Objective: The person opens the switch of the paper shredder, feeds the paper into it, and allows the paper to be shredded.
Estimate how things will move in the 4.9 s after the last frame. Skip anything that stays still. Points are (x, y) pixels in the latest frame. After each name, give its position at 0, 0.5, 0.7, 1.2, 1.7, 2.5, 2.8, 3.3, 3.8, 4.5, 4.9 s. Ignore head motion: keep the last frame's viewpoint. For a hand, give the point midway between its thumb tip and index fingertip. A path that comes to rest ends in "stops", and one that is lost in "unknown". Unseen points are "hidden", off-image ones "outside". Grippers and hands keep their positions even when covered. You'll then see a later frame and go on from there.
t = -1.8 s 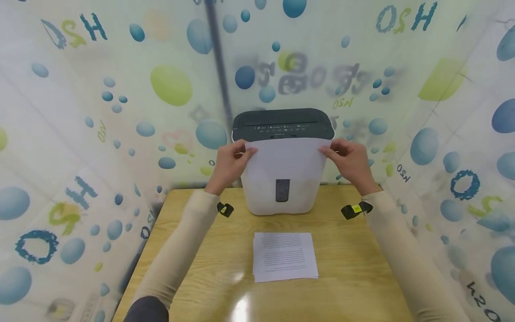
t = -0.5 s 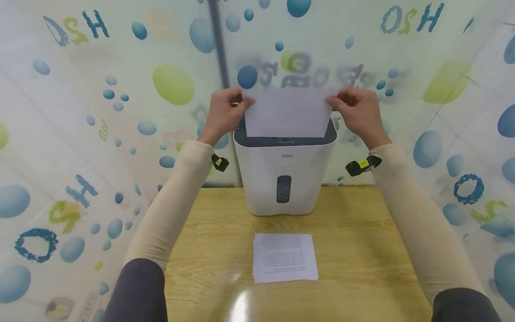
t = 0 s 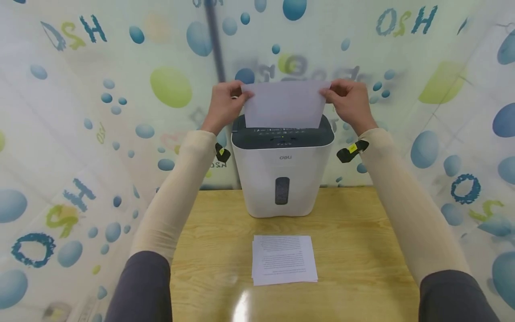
blank white paper sheet: (284, 105) (282, 101) (282, 102) (282, 108) (282, 111) (283, 116) (282, 118) (282, 123) hidden hidden hidden
left hand: (246, 95) (246, 93) (247, 95) (247, 98) (245, 103) (250, 112) (253, 111) (257, 105) (251, 100) (241, 128) (235, 146)
right hand: (317, 92) (312, 88) (311, 90) (309, 94) (310, 99) (310, 110) (308, 109) (306, 104) (313, 102) (322, 133) (326, 150)

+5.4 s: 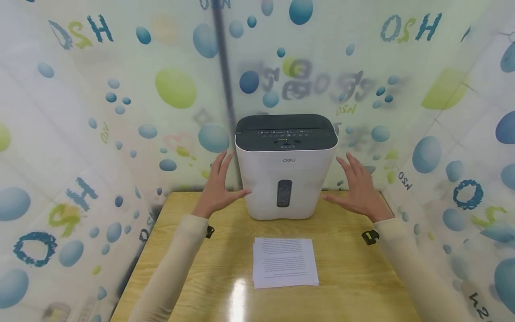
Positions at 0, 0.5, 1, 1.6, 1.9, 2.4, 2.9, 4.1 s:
right hand: (328, 177) (322, 201) (310, 227) (297, 252) (292, 262) (290, 269) (290, 270) (298, 254)

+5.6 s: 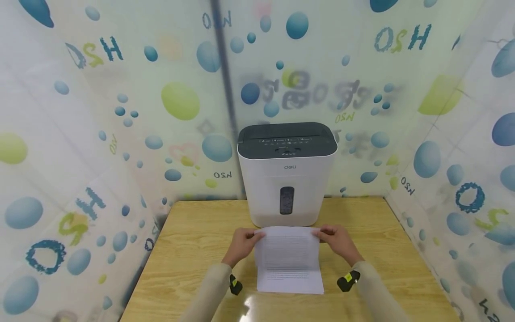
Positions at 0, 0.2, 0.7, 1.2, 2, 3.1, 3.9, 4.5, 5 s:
printed paper sheet: (287, 249) (287, 243) (287, 225) (287, 210) (288, 190) (288, 150) (289, 123) (287, 114) (285, 116)
left hand: (255, 240) (258, 232) (253, 217) (253, 205) (252, 183) (257, 139) (256, 114) (257, 105) (257, 107)
right hand: (310, 233) (309, 227) (311, 210) (312, 196) (315, 176) (319, 135) (320, 106) (316, 98) (312, 101)

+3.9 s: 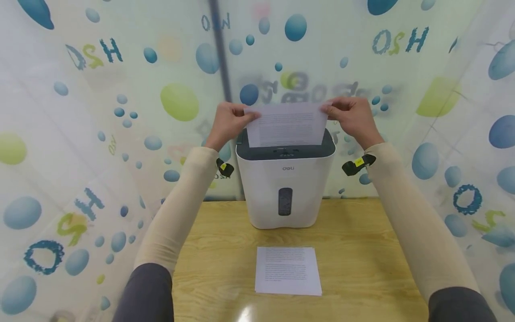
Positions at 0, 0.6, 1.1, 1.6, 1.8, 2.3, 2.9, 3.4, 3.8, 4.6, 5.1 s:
printed paper sheet: (286, 124) (286, 115) (283, 117) (283, 120) (283, 123) (284, 124) (284, 127) (284, 128) (284, 130) (283, 137) hidden
left hand: (254, 115) (255, 106) (256, 108) (255, 112) (254, 115) (251, 119) (256, 123) (255, 125) (259, 128) (261, 114) (245, 117)
right hand: (318, 107) (314, 100) (310, 103) (310, 106) (309, 108) (309, 111) (310, 116) (309, 118) (307, 121) (305, 111) (315, 112)

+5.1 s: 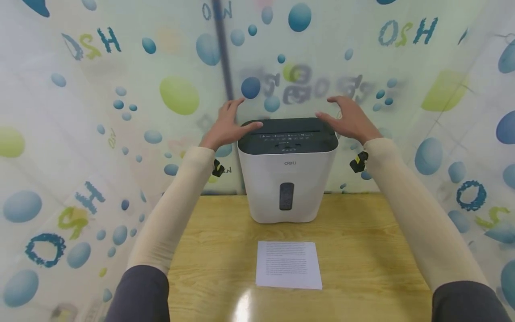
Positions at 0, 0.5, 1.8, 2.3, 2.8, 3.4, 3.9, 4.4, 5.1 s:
left hand: (247, 110) (241, 138) (243, 206) (257, 229) (268, 251) (272, 263) (272, 263) unknown
right hand: (319, 106) (328, 135) (319, 212) (306, 236) (298, 256) (296, 261) stops

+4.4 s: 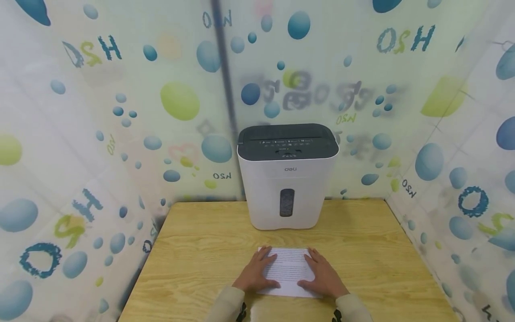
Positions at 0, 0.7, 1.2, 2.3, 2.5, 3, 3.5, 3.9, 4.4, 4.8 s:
right hand: (297, 270) (297, 267) (299, 261) (297, 260) (299, 260) (299, 257) (298, 252) (303, 252) (303, 249) (305, 244)

